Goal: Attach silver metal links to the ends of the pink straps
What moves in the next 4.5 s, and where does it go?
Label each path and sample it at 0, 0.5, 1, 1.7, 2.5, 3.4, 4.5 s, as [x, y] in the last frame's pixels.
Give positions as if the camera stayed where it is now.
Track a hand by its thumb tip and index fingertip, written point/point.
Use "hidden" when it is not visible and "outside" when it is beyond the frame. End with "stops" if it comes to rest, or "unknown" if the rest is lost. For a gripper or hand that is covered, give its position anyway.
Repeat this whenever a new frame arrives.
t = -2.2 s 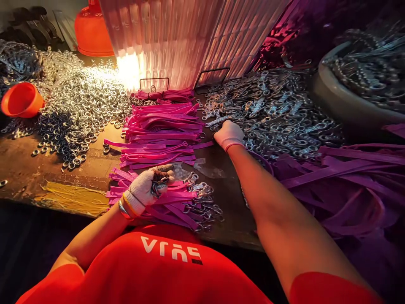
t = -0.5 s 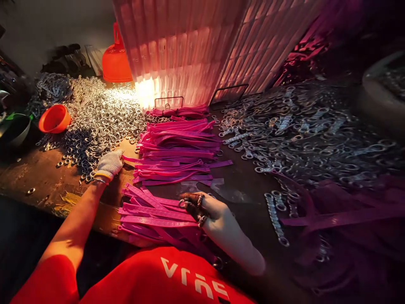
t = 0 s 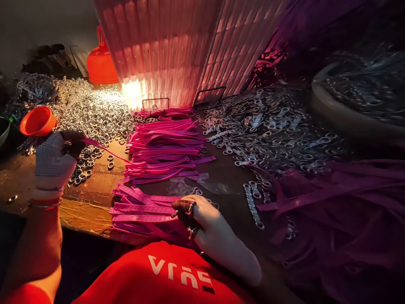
pink strap: [114, 155] [171, 196] [180, 187] [210, 200] [169, 194] hidden hidden
small silver metal link: [179, 211] [178, 205] [184, 199] [185, 202] [198, 199] hidden hidden
small silver metal link: hidden hidden hidden hidden hidden [231, 160] [187, 206]
left hand: [84, 143]/[83, 137] [176, 197]/[180, 197] [185, 196]/[174, 209] [182, 206]/[178, 213] [145, 192]/[148, 189] [183, 191]/[180, 198] [188, 203]/[178, 216]
right hand: [183, 215]/[172, 209] [177, 214]/[167, 207] [195, 215]/[185, 209] [192, 212]/[184, 197] [201, 213]/[205, 211] [230, 164]/[225, 161] [191, 214]/[197, 226]

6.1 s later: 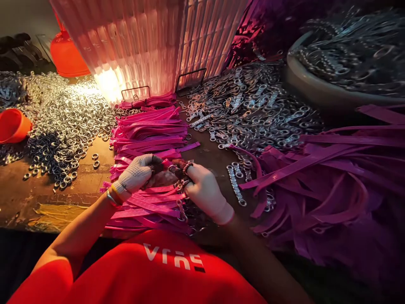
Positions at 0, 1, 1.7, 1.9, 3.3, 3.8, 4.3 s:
pink strap: [168, 164] [159, 189] [152, 188] [153, 187] hidden hidden hidden
small silver metal link: hidden [168, 187] [178, 187] hidden hidden hidden hidden
small silver metal link: hidden hidden hidden hidden [168, 202] [169, 195] [178, 180]
left hand: [164, 164]/[163, 168] [162, 195]/[160, 201] [136, 188]/[138, 188] [131, 179]/[133, 178] [169, 200]/[169, 207] [167, 189]/[163, 200] [165, 148]/[167, 148]

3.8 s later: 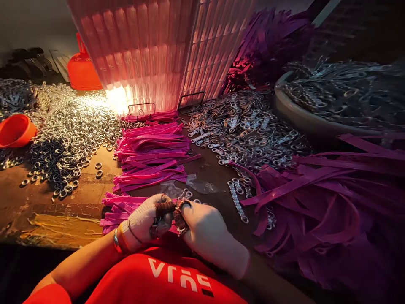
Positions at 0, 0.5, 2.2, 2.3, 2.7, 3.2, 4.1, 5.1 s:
pink strap: hidden [168, 158] [161, 200] [160, 200] hidden hidden hidden hidden
small silver metal link: [177, 209] [184, 194] [188, 203] [188, 203] hidden hidden hidden hidden
small silver metal link: hidden hidden hidden hidden hidden hidden [170, 205] [192, 241]
handful of silver rings: [161, 223] hidden hidden hidden [156, 207] [156, 223] [156, 216] [141, 195]
left hand: [176, 202]/[170, 213] [170, 161]/[171, 160] [138, 195]/[140, 190] [138, 191]/[140, 188] [167, 191]/[172, 191] [169, 204]/[168, 214] [169, 196]/[165, 208] [147, 178]/[152, 176]
right hand: [181, 219]/[180, 219] [195, 207]/[180, 196] [196, 211]/[195, 209] [198, 203]/[198, 201] [215, 152]/[219, 150] unknown

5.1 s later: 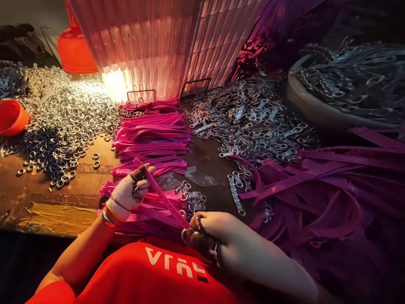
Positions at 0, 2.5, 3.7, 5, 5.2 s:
pink strap: hidden hidden hidden [146, 191] [148, 200]
small silver metal link: hidden [209, 158] [167, 203] [162, 221] [160, 212]
handful of silver rings: [139, 187] [153, 202] hidden [120, 192] [127, 198]
left hand: [145, 170]/[150, 168] [164, 189]/[168, 189] [169, 204]/[159, 219] [128, 177]/[134, 170] [138, 177]/[136, 184]
right hand: [189, 236]/[196, 252] [211, 163]/[204, 158] [179, 213]/[177, 215] [161, 221]/[168, 229] [164, 216]/[163, 219]

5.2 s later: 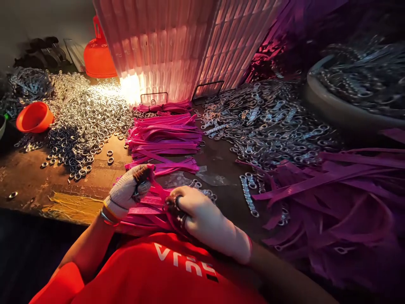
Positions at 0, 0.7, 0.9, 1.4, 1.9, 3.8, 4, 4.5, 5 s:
pink strap: [160, 191] [176, 184] [180, 186] [179, 193] [165, 188] hidden hidden hidden hidden
small silver metal link: [171, 204] [182, 186] [185, 186] [183, 190] [197, 208] hidden hidden hidden hidden
small silver metal link: hidden hidden hidden hidden hidden [208, 153] [208, 153] [203, 161] [192, 181]
handful of silver rings: [141, 187] hidden hidden hidden hidden [165, 190] [166, 191] [166, 193] [173, 202]
left hand: [152, 168]/[150, 176] [180, 183]/[175, 189] [181, 189]/[179, 193] [176, 192]/[176, 200] unknown
right hand: [176, 208]/[174, 211] [192, 197]/[188, 198] [193, 196]/[188, 195] [191, 198]/[187, 193] [204, 201]/[202, 199] [282, 128]/[285, 131] [263, 143]/[268, 145] [208, 169]/[205, 168] [192, 190]/[181, 180]

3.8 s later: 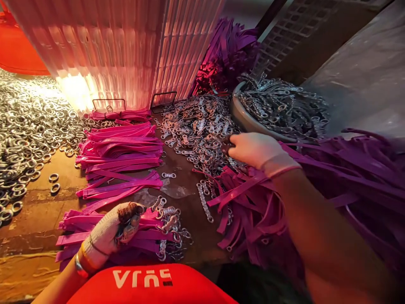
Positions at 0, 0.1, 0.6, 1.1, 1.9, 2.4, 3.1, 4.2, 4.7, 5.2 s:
pink strap: hidden hidden hidden hidden hidden [116, 201] [126, 208] [144, 229] [125, 221] hidden
small silver metal link: [168, 176] [168, 176] [165, 183] [154, 235] [133, 217] [129, 214] [134, 221] [150, 228] [163, 215] hidden
handful of silver rings: [127, 229] [129, 229] [129, 232] [137, 248] hidden hidden hidden hidden hidden [121, 232]
left hand: [139, 209]/[140, 213] [140, 209]/[143, 212] [143, 208]/[148, 215] [149, 220]/[153, 218] [128, 207]/[127, 218] unknown
right hand: [222, 145]/[224, 147] [211, 158]/[214, 159] [171, 185]/[167, 183] [157, 225]/[145, 214] [142, 213]/[136, 212] [135, 211]/[136, 212] [154, 229]/[144, 232] [152, 238]/[156, 235] [171, 207]/[170, 202] [188, 155]/[188, 156]

